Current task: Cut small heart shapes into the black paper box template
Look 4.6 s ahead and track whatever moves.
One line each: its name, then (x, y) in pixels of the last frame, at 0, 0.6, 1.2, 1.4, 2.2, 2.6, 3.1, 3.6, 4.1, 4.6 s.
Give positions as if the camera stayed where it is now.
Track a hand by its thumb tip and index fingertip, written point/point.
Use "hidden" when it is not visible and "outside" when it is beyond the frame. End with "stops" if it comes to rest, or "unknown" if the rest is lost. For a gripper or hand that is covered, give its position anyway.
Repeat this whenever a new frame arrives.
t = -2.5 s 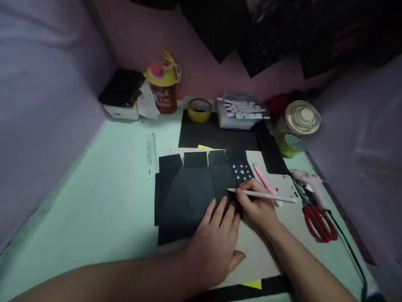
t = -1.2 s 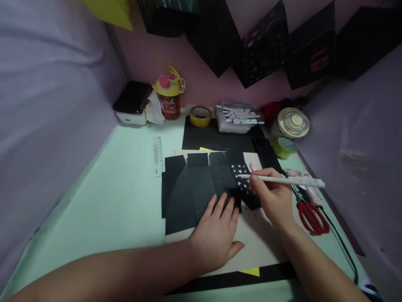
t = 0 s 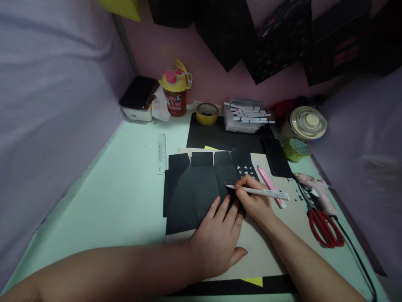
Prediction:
white pen: (258, 191) (258, 192) (260, 192) (260, 193) (260, 193) (261, 193) (267, 197) (276, 197) (257, 193) (254, 192)
right hand: (237, 186)/(238, 192) (237, 185)/(238, 191) (238, 187)/(241, 194) (239, 187)/(241, 194) (239, 187)/(241, 194) (239, 186)/(240, 192) (245, 184)/(244, 182) (249, 185)/(247, 187) (237, 190)/(235, 193) (235, 190)/(234, 194)

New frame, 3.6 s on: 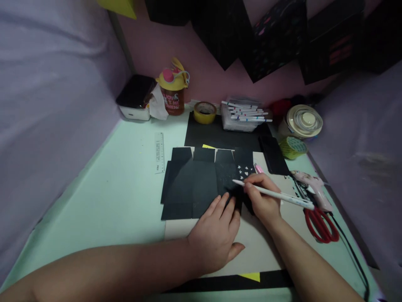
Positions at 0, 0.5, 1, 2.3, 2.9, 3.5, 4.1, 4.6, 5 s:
white pen: (273, 194) (254, 190) (252, 190) (255, 191) (255, 191) (271, 190) (252, 189) stops
left hand: (247, 248)/(239, 210) (247, 247)/(243, 211) (246, 247)/(242, 211) (247, 248)/(242, 210) (246, 246)/(242, 210) (247, 250)/(245, 218) (247, 248)/(243, 213) unknown
right hand: (247, 182)/(245, 184) (234, 187)/(233, 191) (233, 187)/(232, 192) (235, 188)/(235, 195) (235, 188)/(236, 194) (247, 181)/(245, 185) (232, 184)/(231, 188) stops

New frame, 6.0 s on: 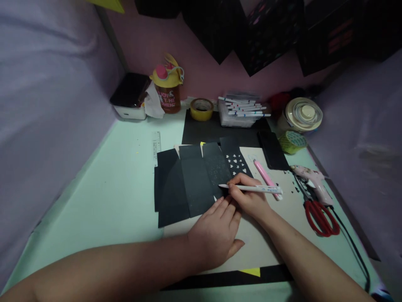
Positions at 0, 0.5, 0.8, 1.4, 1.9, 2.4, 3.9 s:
white pen: (251, 188) (253, 188) (259, 188) (255, 183) (253, 184) (253, 185) (253, 187)
right hand: (230, 184)/(231, 190) (232, 183)/(233, 189) (237, 180)/(236, 186) (234, 179)/(235, 185) (233, 179)/(232, 184) (233, 181)/(233, 187) (232, 183)/(233, 188)

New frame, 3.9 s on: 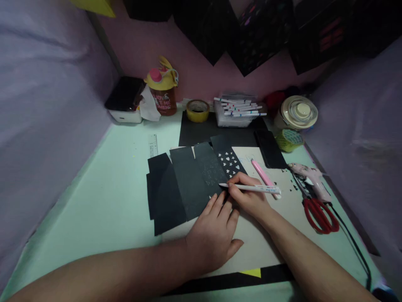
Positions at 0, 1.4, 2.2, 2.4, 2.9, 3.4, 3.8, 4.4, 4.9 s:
white pen: (251, 187) (254, 181) (253, 182) (253, 182) (255, 184) (257, 183) (259, 185) (244, 189) (243, 190)
right hand: (230, 184)/(230, 189) (234, 177)/(234, 182) (234, 178)/(234, 183) (235, 178)/(235, 184) (234, 181)/(236, 186) (237, 179)/(239, 185) (239, 179)/(240, 185) (225, 188)/(226, 190) (227, 187)/(225, 191)

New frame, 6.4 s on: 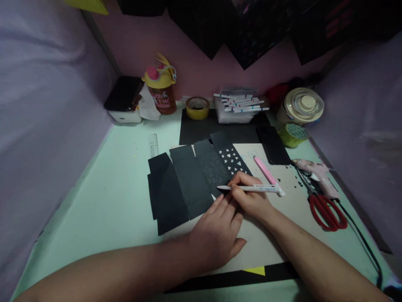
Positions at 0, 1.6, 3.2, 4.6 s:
white pen: (248, 188) (247, 188) (267, 177) (278, 179)
left hand: (247, 241)/(244, 211) (246, 242)/(243, 211) (247, 244)/(247, 214) (236, 227)/(233, 202)
right hand: (232, 185)/(233, 191) (231, 185)/(231, 190) (251, 166)/(246, 160) (260, 167)/(248, 161)

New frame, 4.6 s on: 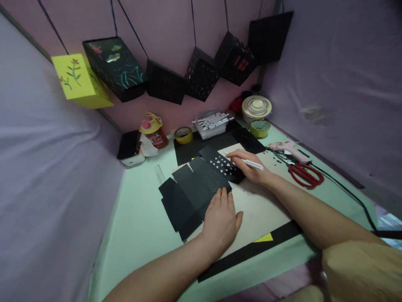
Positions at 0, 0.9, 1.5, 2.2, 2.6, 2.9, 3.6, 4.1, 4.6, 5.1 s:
white pen: (248, 162) (236, 170) (236, 171) (235, 172) (236, 171) (236, 170) (236, 171) (236, 172) (236, 172) (255, 162)
right hand: (233, 159)/(226, 158) (225, 179)/(227, 179) (224, 179)/(227, 180) (224, 180)/(227, 180) (225, 179)/(228, 179) (225, 179)/(228, 179) (226, 180)/(229, 180) (225, 180)/(227, 180) (226, 180)/(228, 181) (234, 160)/(233, 161)

